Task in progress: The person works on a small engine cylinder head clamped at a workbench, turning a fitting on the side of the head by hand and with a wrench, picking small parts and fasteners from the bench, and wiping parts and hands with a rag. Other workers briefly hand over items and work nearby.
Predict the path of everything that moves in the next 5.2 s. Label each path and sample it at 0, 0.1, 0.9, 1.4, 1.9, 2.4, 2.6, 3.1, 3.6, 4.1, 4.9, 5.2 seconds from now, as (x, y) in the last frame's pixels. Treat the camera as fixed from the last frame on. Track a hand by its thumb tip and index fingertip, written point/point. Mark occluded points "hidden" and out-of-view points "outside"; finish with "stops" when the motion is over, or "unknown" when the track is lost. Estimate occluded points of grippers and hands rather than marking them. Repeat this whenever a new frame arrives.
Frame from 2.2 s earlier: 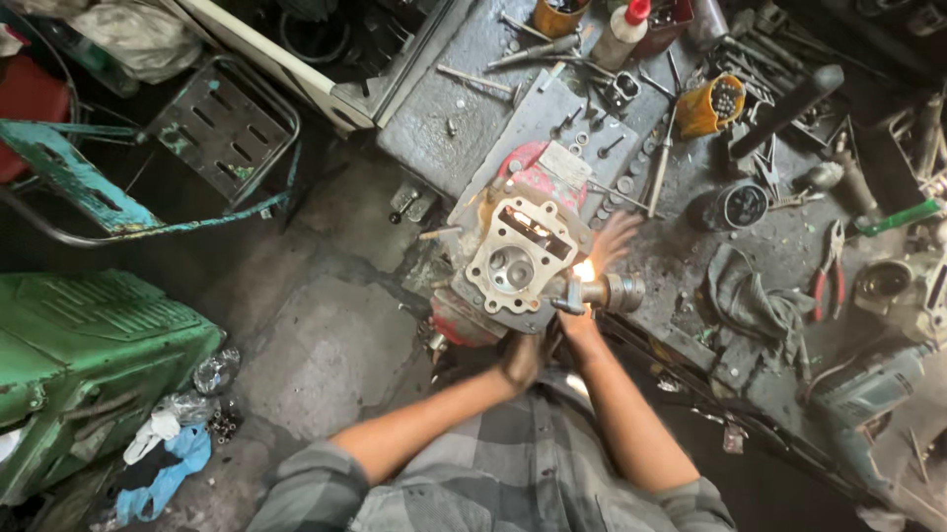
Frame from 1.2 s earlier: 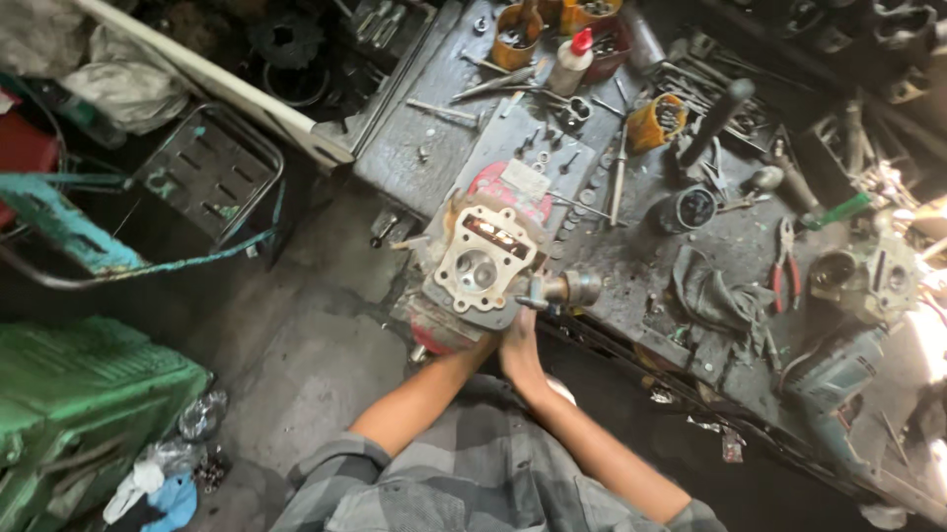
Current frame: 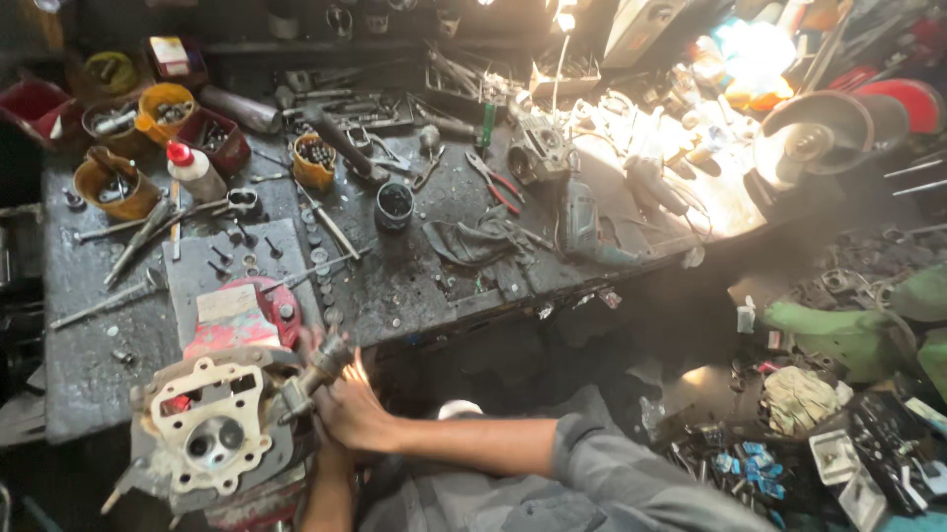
left hand: (311, 382)/(320, 346) (308, 381)/(316, 346) (280, 365)/(305, 321) (264, 361)/(290, 320) (267, 365)/(291, 326) (270, 378)/(287, 343) (260, 381)/(277, 347) (270, 412)/(266, 384) (262, 426)/(275, 399) (261, 421)/(273, 395) (274, 423)/(284, 397) (272, 424)/(281, 399)
right hand: (307, 371)/(312, 315) (300, 361)/(317, 301) (297, 382)/(288, 347) (271, 371)/(280, 320) (268, 364)/(273, 306) (261, 383)/(243, 345) (257, 404)/(248, 363) (230, 402)/(234, 359) (244, 428)/(235, 405) (239, 425)/(230, 395) (246, 427)/(241, 401) (246, 433)/(235, 408)

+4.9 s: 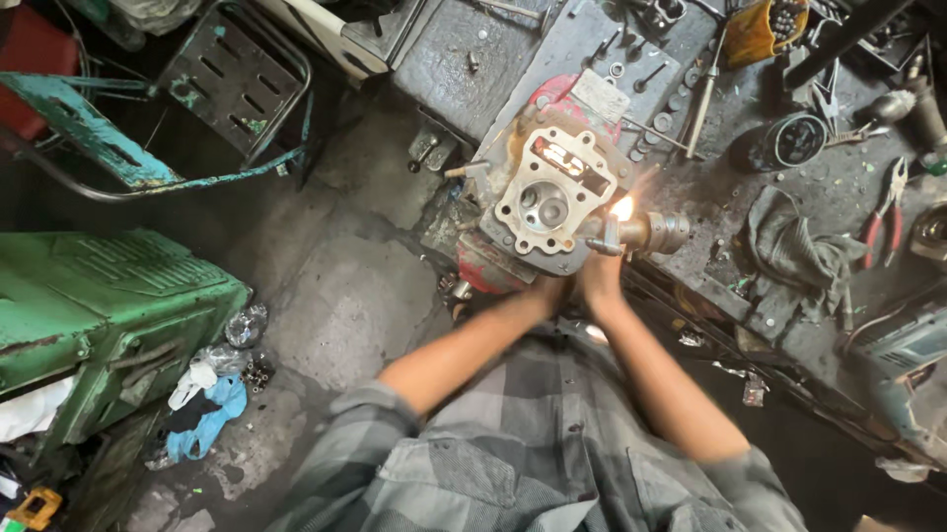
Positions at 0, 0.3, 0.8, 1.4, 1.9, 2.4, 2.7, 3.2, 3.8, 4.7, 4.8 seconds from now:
grey cloth rag: (796, 251) (796, 251) (796, 251) (796, 251) (796, 251) (796, 251) (796, 251) (796, 251) (796, 251) (638, 314) (634, 303)
left hand: (575, 245)/(587, 231) (571, 244)/(582, 229) (573, 235)/(585, 219) (582, 246)/(593, 227) (586, 257)/(598, 235) (588, 273)/(609, 260) (567, 299)/(593, 285) (504, 356)/(522, 353) (576, 342)/(589, 333) (776, 416)/(790, 396) (770, 436)/(783, 408)
right hand: (566, 230)/(575, 206) (563, 234)/(569, 207) (572, 230)/(581, 200) (577, 239)/(587, 208) (589, 237)/(593, 217) (618, 282)/(625, 244) (604, 258)/(598, 247) (580, 305)/(570, 312) (661, 307)/(659, 308) (882, 520)/(886, 497) outside/(878, 502)

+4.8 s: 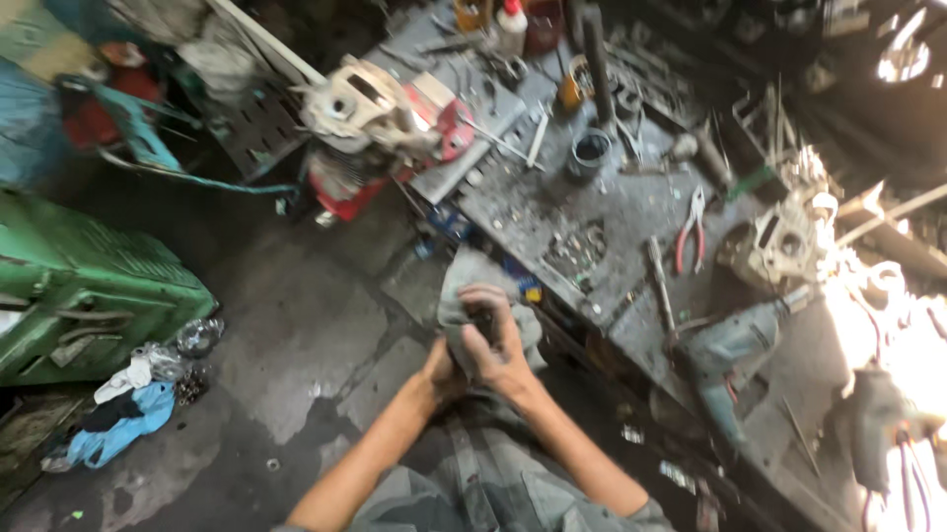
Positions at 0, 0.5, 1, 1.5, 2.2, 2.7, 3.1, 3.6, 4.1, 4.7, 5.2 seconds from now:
grey cloth rag: (481, 300) (373, 347) (342, 387) (432, 394) (515, 351) (440, 329) (482, 339) (393, 369) (409, 349) (355, 353) (291, 406)
left hand: (464, 311)/(493, 305) (323, 375)/(361, 355) (256, 475)/(280, 441) (358, 489)/(352, 486) outside/(208, 512) (405, 454)/(367, 370) outside/(378, 493) (279, 522)/(257, 447) (343, 474)/(346, 409) (298, 445)/(287, 393) (199, 486)/(202, 433)
right hand: (464, 328)/(465, 297) (321, 462)/(276, 430) (352, 450)/(339, 411) (396, 426)/(377, 424) (443, 400)/(412, 409) (407, 364)/(388, 367) (431, 385)/(414, 376) (349, 427)/(340, 410) (316, 431)/(308, 403) (236, 489)/(232, 439) outside/(216, 477)

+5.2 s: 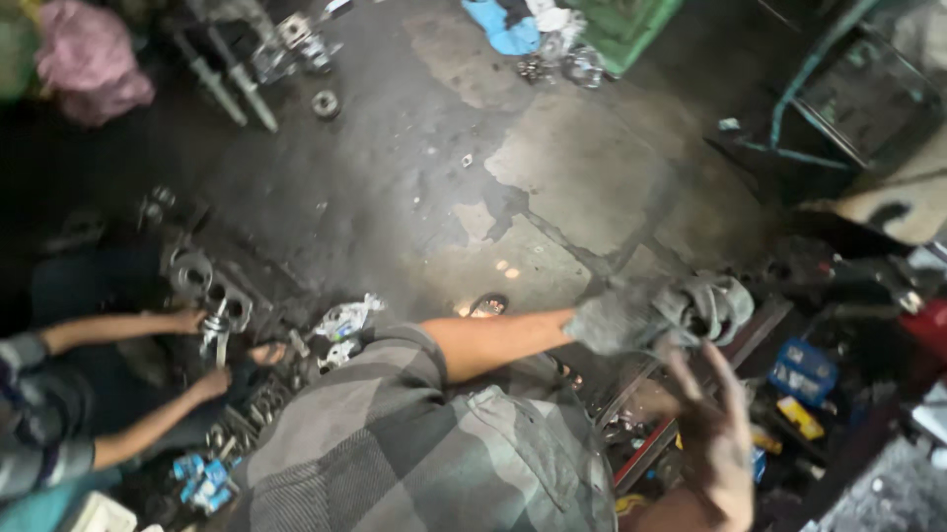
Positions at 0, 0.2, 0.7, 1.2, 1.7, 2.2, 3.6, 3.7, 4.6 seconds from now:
grey cloth rag: (666, 313) (634, 271) (657, 268) (646, 265) (903, 386) outside outside stops
left hand: (675, 311)/(696, 276) (658, 274)/(682, 234) (675, 275)/(660, 229) (600, 252)/(650, 263) (927, 409)/outside (864, 399)/(892, 422) outside/(927, 388) (939, 357)/(923, 381) (907, 343)/(905, 367)
right hand: (728, 432)/(707, 347) (796, 433)/(757, 368) (725, 327)/(687, 256) (766, 383)/(715, 331) outside/(934, 366) outside outside outside (941, 352)/outside

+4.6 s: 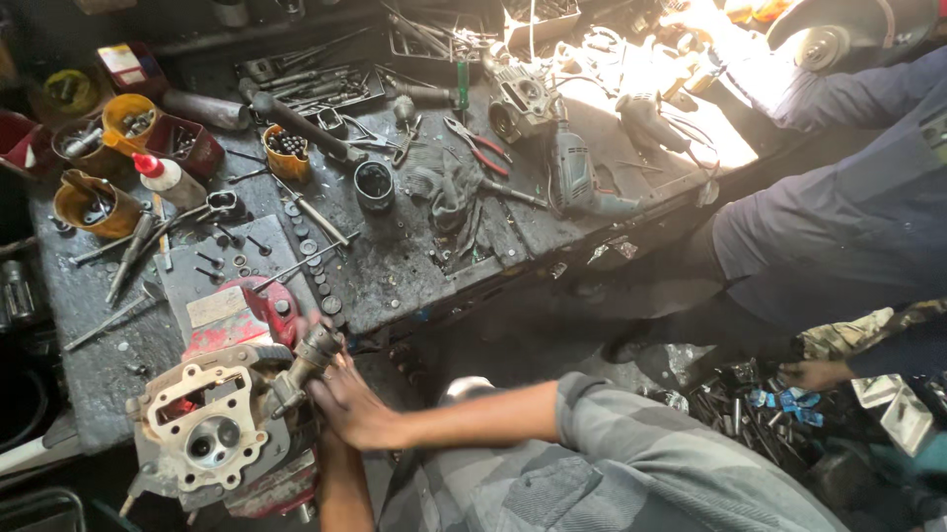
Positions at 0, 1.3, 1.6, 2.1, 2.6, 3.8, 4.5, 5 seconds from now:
left hand: (319, 385)/(323, 352) (304, 370)/(314, 341) (312, 377)/(313, 341) (304, 386)/(314, 349) (303, 380)/(319, 347) (327, 360)/(315, 332) (299, 370)/(310, 337) (329, 372)/(331, 343)

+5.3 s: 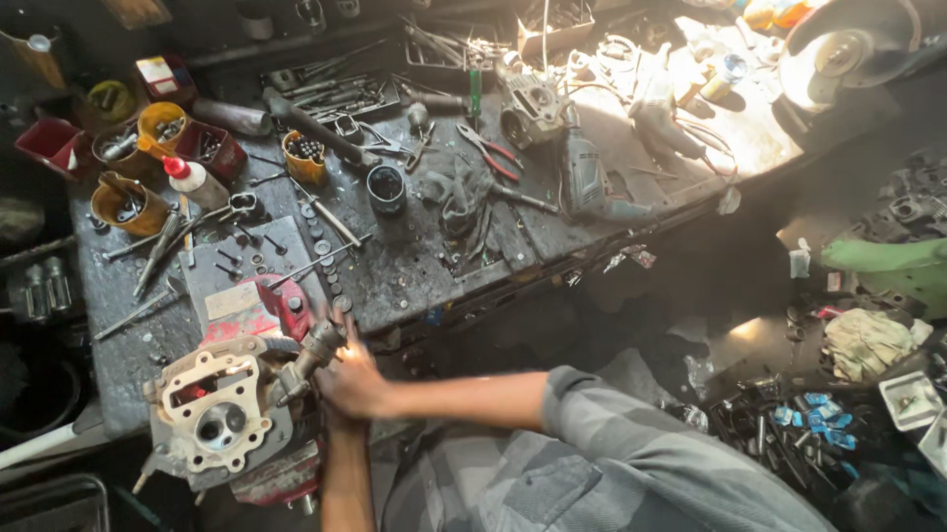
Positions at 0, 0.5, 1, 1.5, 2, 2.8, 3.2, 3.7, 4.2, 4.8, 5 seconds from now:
right hand: (309, 376)/(301, 340) (315, 380)/(305, 345) (311, 366)/(305, 318) (314, 367)/(300, 325) (311, 355)/(316, 304) (320, 363)/(307, 326) (320, 364)/(304, 331) (302, 359)/(296, 313) (315, 361)/(309, 311) (309, 364)/(310, 330) (312, 356)/(314, 305)

